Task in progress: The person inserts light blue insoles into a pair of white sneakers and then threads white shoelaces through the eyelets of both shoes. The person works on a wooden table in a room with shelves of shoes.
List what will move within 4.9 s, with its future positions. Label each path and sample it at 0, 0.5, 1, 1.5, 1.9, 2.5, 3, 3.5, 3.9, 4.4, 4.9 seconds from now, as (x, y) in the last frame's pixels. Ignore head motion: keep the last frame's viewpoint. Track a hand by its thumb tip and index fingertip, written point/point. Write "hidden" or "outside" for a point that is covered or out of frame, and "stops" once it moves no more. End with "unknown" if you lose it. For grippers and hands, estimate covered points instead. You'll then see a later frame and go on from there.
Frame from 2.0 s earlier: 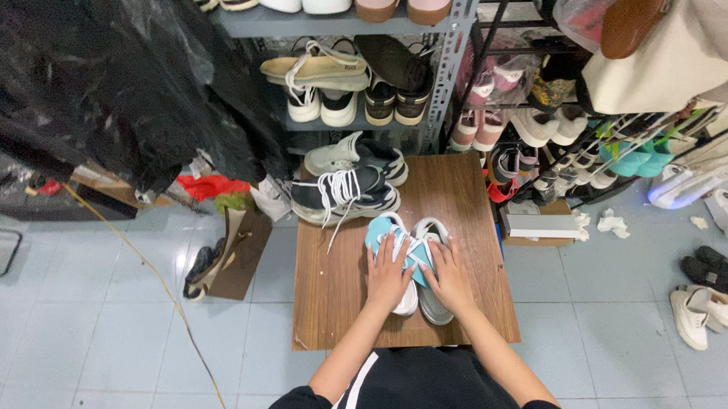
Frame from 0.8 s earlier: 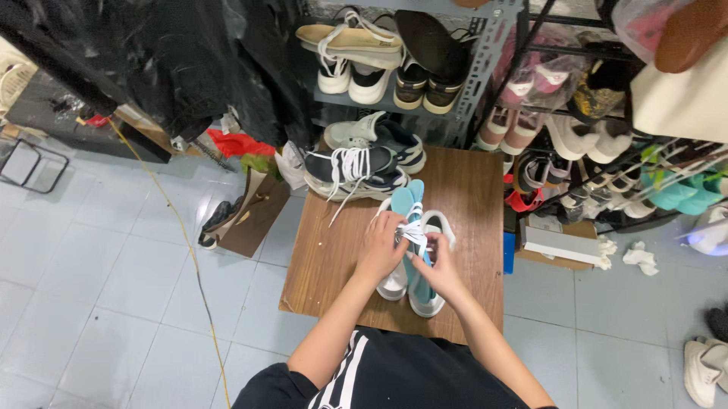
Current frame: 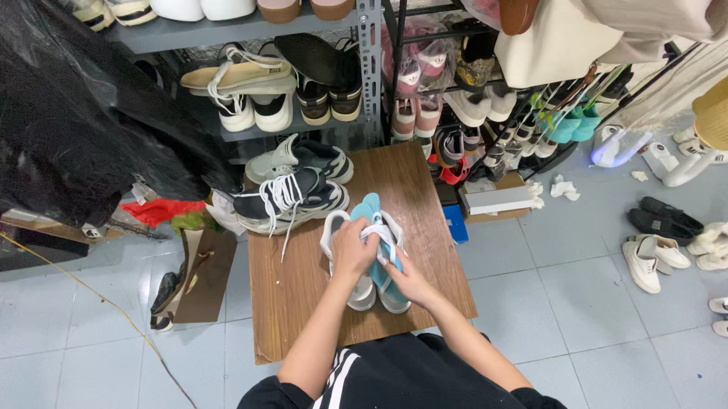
light blue insole: (384, 241) (409, 234) (402, 205) (421, 236) (437, 259) (445, 248) (453, 261) (449, 260) (439, 266) (434, 259) (428, 255)
light blue insole: (370, 227) (396, 234) (389, 199) (414, 241) (432, 259) (442, 246) (450, 260) (445, 259) (436, 265) (432, 258) (424, 255)
bundle of white shoelaces: (382, 233) (396, 231) (402, 224) (401, 228) (424, 222) (413, 222) (411, 227) (431, 225) (415, 221) (415, 210) (421, 216)
left hand: (375, 231)/(370, 231) (389, 238)/(388, 223) (400, 218)/(395, 215) (337, 161)/(332, 169) (417, 232)/(411, 206) (411, 213)/(396, 215) (366, 167)/(364, 168) (426, 241)/(414, 229) (399, 222)/(396, 204) (399, 203)/(393, 189) (417, 210)/(418, 208)
right hand: (384, 263)/(382, 241) (402, 262)/(407, 227) (416, 253)/(412, 221) (446, 270)/(438, 249) (437, 259)/(439, 244) (476, 242)/(467, 240) (479, 256)/(472, 258) (463, 245)/(456, 245) (453, 256)/(448, 257) (452, 254)/(446, 254) (437, 258)/(440, 249)

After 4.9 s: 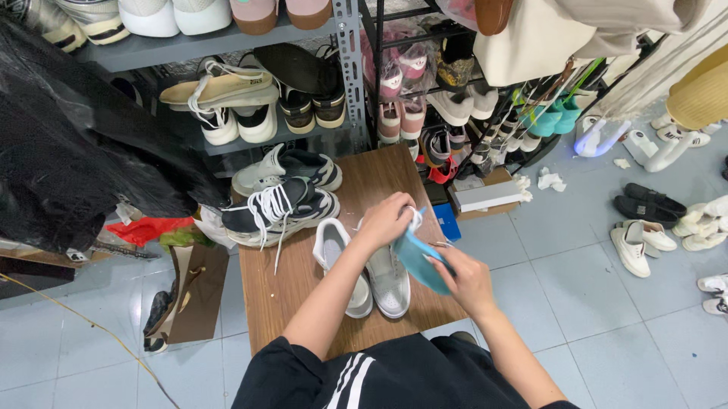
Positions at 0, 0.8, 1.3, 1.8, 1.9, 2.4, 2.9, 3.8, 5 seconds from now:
light blue insole: (422, 257) (407, 245) (434, 255) (415, 252) (429, 266) (426, 279) (459, 273) (422, 270) (408, 244)
light blue insole: (419, 257) (405, 244) (431, 254) (412, 250) (426, 265) (424, 276) (458, 271) (421, 260) (406, 238)
bundle of white shoelaces: (413, 218) (385, 228) (426, 221) (387, 220) (395, 216) (400, 213) (355, 160) (362, 209) (362, 209)
white sneaker: (340, 265) (340, 265) (340, 265) (340, 265) (340, 265) (340, 265) (340, 265) (322, 267) (368, 245)
white sneaker: (388, 275) (388, 275) (388, 275) (388, 275) (388, 275) (388, 275) (388, 275) (364, 289) (370, 288)
left hand: (408, 212)/(409, 210) (360, 171)/(356, 168) (426, 233)/(418, 218) (361, 177)/(367, 179) (373, 181)/(375, 179) (380, 209)/(383, 194) (340, 151)/(344, 132) (346, 269)/(336, 257) (404, 262)/(392, 243)
right hand: (431, 259)/(434, 250) (428, 268)/(422, 258) (434, 247)/(434, 234) (433, 266)/(424, 250) (430, 261)/(427, 250) (429, 262)/(418, 261) (465, 258)/(456, 257) (434, 240)/(418, 240) (425, 243)/(419, 233)

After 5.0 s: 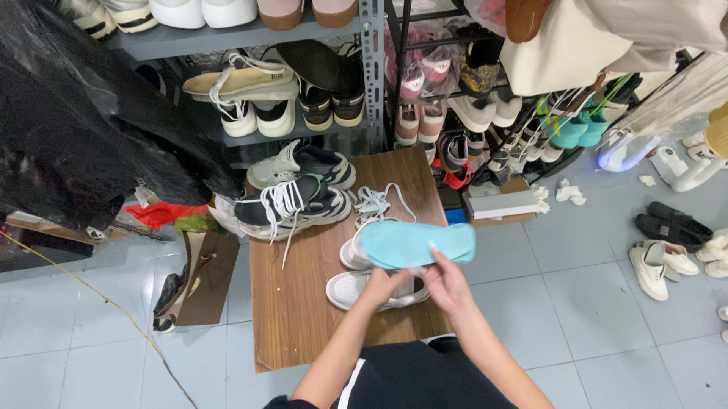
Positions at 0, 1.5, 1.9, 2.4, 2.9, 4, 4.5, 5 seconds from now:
light blue insole: (417, 249) (472, 248) (453, 260) (413, 270) (409, 262) (416, 280) (400, 282) (389, 287)
light blue insole: (415, 242) (387, 190) (388, 200) (382, 198) stops
left hand: (411, 267)/(401, 245) (367, 173)/(366, 170) (385, 211)/(375, 188) (420, 291)/(428, 273) (367, 283)/(370, 277) (394, 298)/(387, 268) stops
right hand: (434, 249)/(429, 238) (470, 263)/(466, 249) (452, 279)/(454, 252) (428, 301)/(428, 267) (417, 291)/(430, 262) (421, 295)/(408, 271) (402, 294)/(388, 272) (387, 297)/(375, 282)

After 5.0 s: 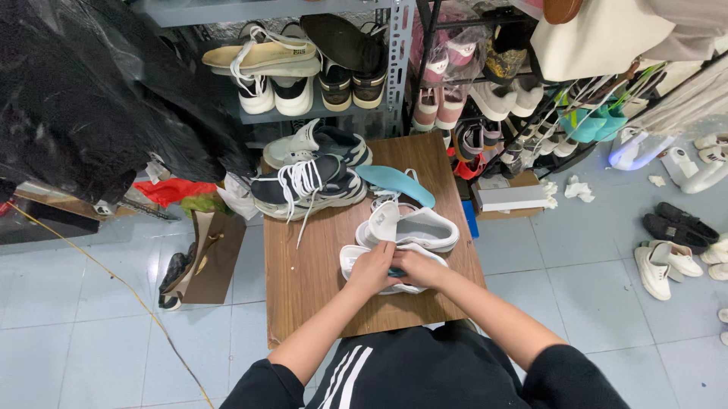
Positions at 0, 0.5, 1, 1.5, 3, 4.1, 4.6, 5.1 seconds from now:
light blue insole: (398, 273) (410, 274) (410, 274) (412, 273) (420, 272) (423, 274) (410, 275) (410, 275)
light blue insole: (397, 183) (397, 183) (397, 183) (397, 183) (397, 183) (397, 183) (395, 183) (412, 170)
left hand: (398, 283)/(392, 251) (399, 268)/(398, 267) (398, 275)/(394, 278) (392, 276)/(395, 274) (400, 283)/(405, 284) (407, 282)/(423, 282) (395, 244)/(403, 232) (387, 233)/(385, 220)
right hand: (396, 283)/(384, 267) (439, 293)/(422, 277) (434, 298)/(428, 283) (427, 287)/(425, 278) (435, 271)/(442, 257) (434, 271)/(440, 259) (417, 200)/(424, 183) (432, 179)/(432, 176)

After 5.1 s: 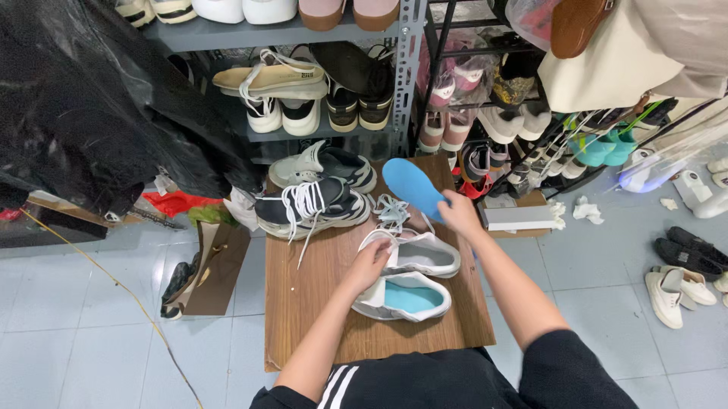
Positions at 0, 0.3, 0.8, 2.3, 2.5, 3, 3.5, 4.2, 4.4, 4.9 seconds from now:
light blue insole: (416, 191) (428, 222) (426, 247) (433, 251) (436, 254) (413, 254) (437, 262) (433, 263) (433, 261) (422, 259)
left hand: (390, 252)/(389, 239) (412, 230)/(411, 216) (413, 239)/(426, 221) (404, 266)/(406, 234) (403, 267)/(405, 235) (403, 266)/(402, 241) (414, 255)/(414, 249) (413, 249)/(413, 250) (409, 251)/(410, 252) (406, 248)/(405, 248)
right hand: (437, 199)/(437, 196) (454, 241)/(447, 236) (431, 274)/(441, 247) (445, 264)/(444, 243) (446, 267)/(441, 246) (409, 268)/(402, 243) (451, 263)/(456, 250) (441, 271)/(442, 254) (442, 283)/(446, 255) (438, 284)/(437, 267)

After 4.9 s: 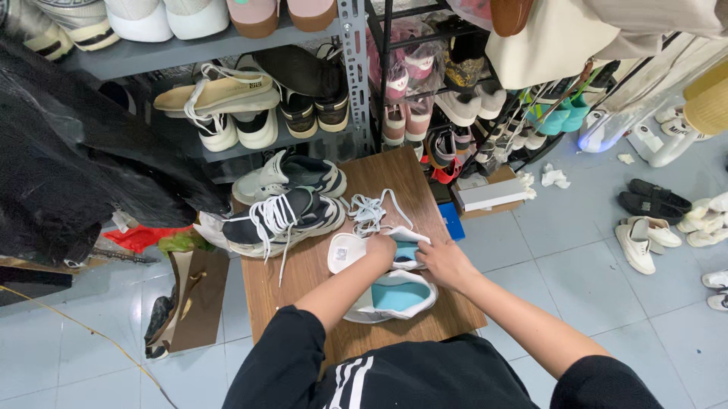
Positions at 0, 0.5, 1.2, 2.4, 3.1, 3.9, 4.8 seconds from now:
light blue insole: (406, 251) (404, 245) (403, 244) (402, 246) (398, 252) (396, 255) (382, 256)
left hand: (388, 243)/(387, 242) (388, 241)/(389, 239) (384, 246)/(385, 248) (380, 242)/(381, 244) (379, 251)/(380, 251) (388, 271)/(397, 257) (360, 253)/(354, 242)
right hand: (425, 273)/(421, 257) (425, 251)/(419, 249) (419, 248)/(422, 250) (428, 251)/(419, 251) (423, 263)/(417, 261) (401, 263)/(395, 252) (395, 255)/(370, 249)

